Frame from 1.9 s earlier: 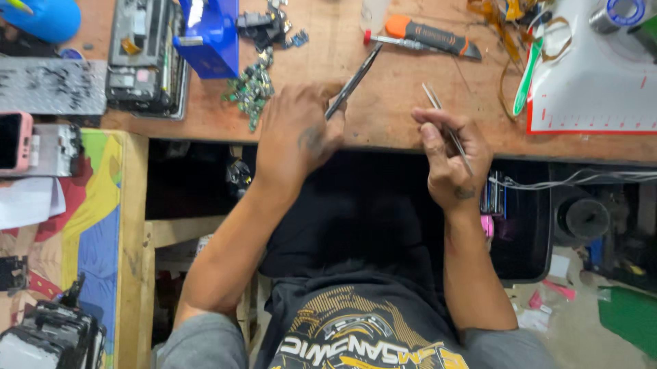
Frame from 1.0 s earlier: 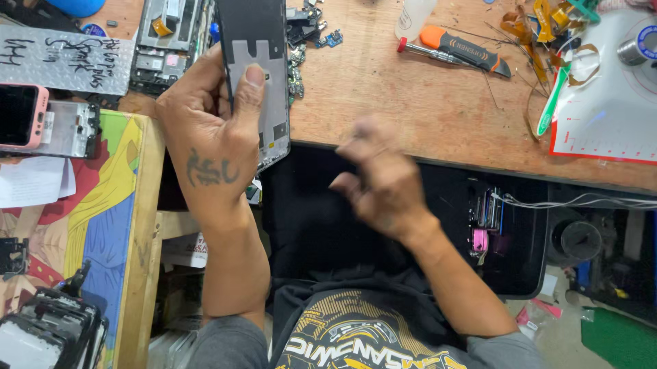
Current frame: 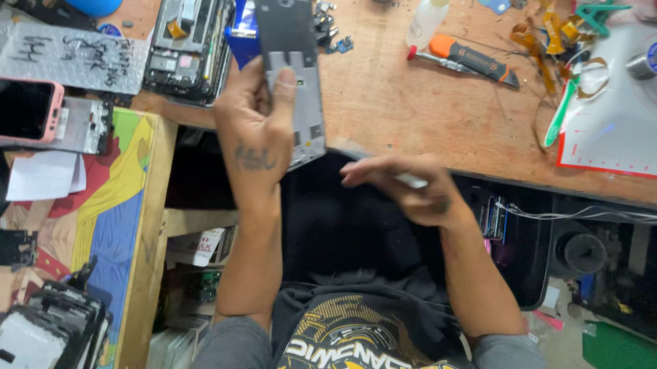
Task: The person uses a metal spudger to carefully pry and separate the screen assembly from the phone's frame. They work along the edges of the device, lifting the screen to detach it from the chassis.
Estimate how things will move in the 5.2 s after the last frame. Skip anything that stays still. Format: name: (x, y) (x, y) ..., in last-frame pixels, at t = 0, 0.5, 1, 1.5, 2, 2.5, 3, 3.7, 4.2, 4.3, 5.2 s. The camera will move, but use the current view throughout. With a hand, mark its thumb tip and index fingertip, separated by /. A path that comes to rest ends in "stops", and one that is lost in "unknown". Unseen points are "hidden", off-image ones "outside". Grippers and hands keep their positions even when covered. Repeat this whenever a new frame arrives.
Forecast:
black and silver phone chassis: (294, 80) (364, 92) (386, 98) (377, 113) (371, 112) (366, 122) (364, 124) stops
thin metal tweezers: (390, 171) (430, 120) (465, 108) (477, 114) (476, 145) (460, 153) (456, 156) (448, 151) (453, 150) (456, 158) (450, 152)
left hand: (289, 70)/(287, 51) (349, 78)/(363, 75) (385, 90)/(379, 79) (359, 96)/(358, 87) (417, 121)/(388, 65) (410, 133)/(392, 75) (408, 137)/(395, 81) (415, 135)/(397, 80) (414, 135)/(395, 78) stops
right hand: (374, 170)/(363, 165) (392, 156)/(408, 120) (437, 127)/(445, 107) (488, 126)/(477, 94) (462, 126)/(470, 127) (445, 134)/(452, 134) (440, 138)/(448, 139) (435, 133)/(445, 137) (438, 132)/(447, 134) (442, 139)/(451, 141) (437, 132)/(444, 134)

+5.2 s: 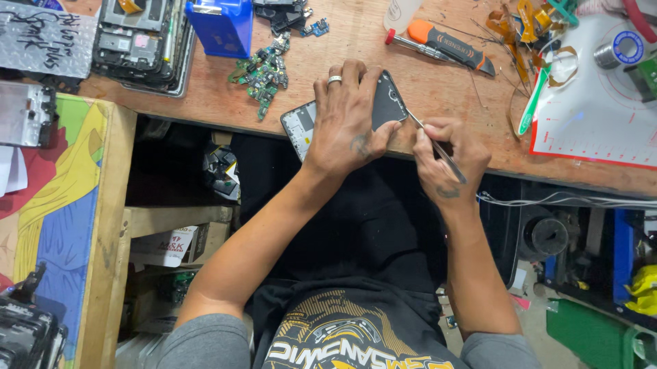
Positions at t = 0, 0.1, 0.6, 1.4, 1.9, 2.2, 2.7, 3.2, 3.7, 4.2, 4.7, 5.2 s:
thin metal tweezers: (435, 146) (435, 144) (431, 137) (427, 132) (425, 122) (428, 131) (421, 120) (416, 109) (420, 115) (417, 119) (418, 121) (412, 121)
right hand: (422, 125)/(430, 127) (420, 128)/(429, 129) (417, 121)/(425, 120) (414, 117)/(421, 115) (412, 106)/(418, 107) (414, 114)/(421, 114) (408, 102)/(416, 102) (406, 97)/(413, 97) (407, 98)/(413, 97) (404, 102)/(411, 102) (407, 107)/(412, 107) (402, 107)/(407, 107)

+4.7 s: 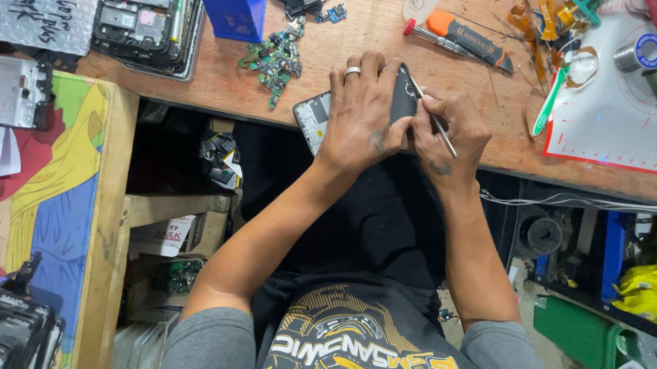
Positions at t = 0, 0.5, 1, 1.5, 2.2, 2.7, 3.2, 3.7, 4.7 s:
thin metal tweezers: (433, 117) (428, 117) (433, 116) (430, 114) (430, 114) (433, 104) (438, 104) (449, 108) (455, 93)
right hand: (423, 102)/(429, 103) (418, 102)/(424, 102) (422, 100)/(426, 98) (423, 101)/(427, 101) (421, 100)/(425, 100) (422, 89)/(427, 90) (428, 92)/(435, 94) (432, 92)/(441, 95) (434, 82)/(442, 83)

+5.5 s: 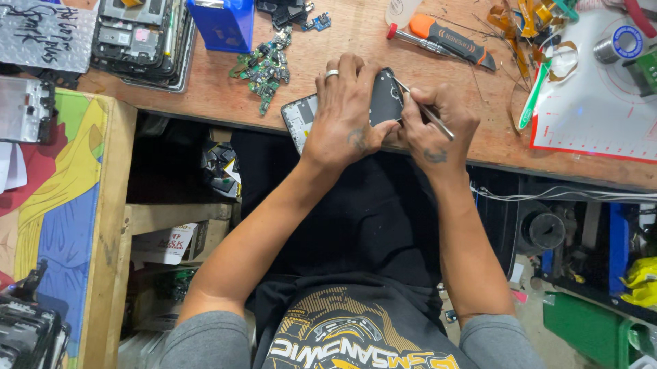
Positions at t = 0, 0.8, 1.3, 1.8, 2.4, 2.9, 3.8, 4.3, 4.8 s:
thin metal tweezers: (423, 108) (420, 110) (412, 105) (417, 112) (439, 85) (442, 92) (428, 104) (423, 98) (424, 107)
right hand: (412, 94)/(418, 96) (407, 98)/(415, 101) (399, 94)/(406, 97) (405, 95)/(412, 98) (415, 77)/(420, 80) (418, 82)/(427, 85) (414, 93)/(421, 91) (405, 87)/(415, 89) (409, 95)/(416, 94)

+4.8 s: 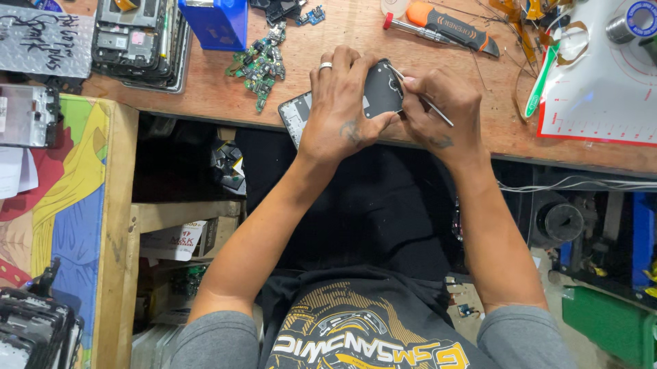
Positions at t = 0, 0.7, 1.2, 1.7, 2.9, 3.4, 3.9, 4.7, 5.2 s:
black and silver phone chassis: (343, 109) (345, 107) (349, 106) (349, 101) (349, 102) (352, 104) (355, 108) (380, 94) (369, 93)
thin metal tweezers: (422, 97) (431, 77) (458, 82) (461, 80) (439, 87) (444, 89) (447, 93) (465, 107) (465, 155)
left hand: (391, 119)/(374, 59) (394, 122)/(376, 59) (404, 114)/(379, 56) (396, 68)/(390, 53) (382, 45)/(381, 42) (390, 1)/(361, 31) (382, 154)/(371, 110) (381, 151)/(397, 139) (406, 143)/(392, 98)
right hand: (406, 86)/(413, 84) (406, 72)/(416, 72) (436, 71)/(445, 70) (435, 68)/(446, 68) (417, 78)/(426, 76) (420, 80)/(429, 78) (420, 81)/(430, 82) (442, 95)/(450, 88) (448, 136)/(458, 136)

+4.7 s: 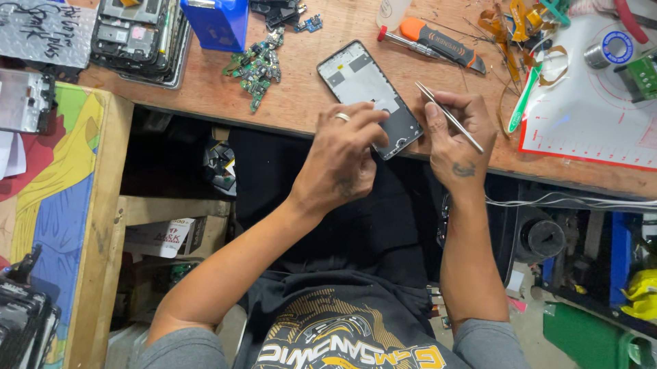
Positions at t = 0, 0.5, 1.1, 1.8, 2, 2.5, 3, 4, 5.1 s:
thin metal tweezers: (450, 117) (448, 164) (431, 179) (432, 177) (429, 170) (429, 157) (427, 158) (429, 171) (438, 158)
left hand: (367, 155)/(383, 144) (391, 149)/(381, 103) (377, 138)/(381, 99) (376, 139)/(381, 98) (375, 139)/(380, 97) (375, 139)/(378, 95) (374, 139)/(372, 93) (376, 140)/(375, 97) (373, 141)/(370, 93)
right hand: (429, 104)/(437, 98) (433, 144)/(442, 145) (418, 155)/(427, 160) (418, 151)/(426, 158) (418, 146)/(425, 153) (414, 137)/(421, 142) (412, 137)/(420, 144) (417, 149)/(423, 159) (416, 141)/(425, 143)

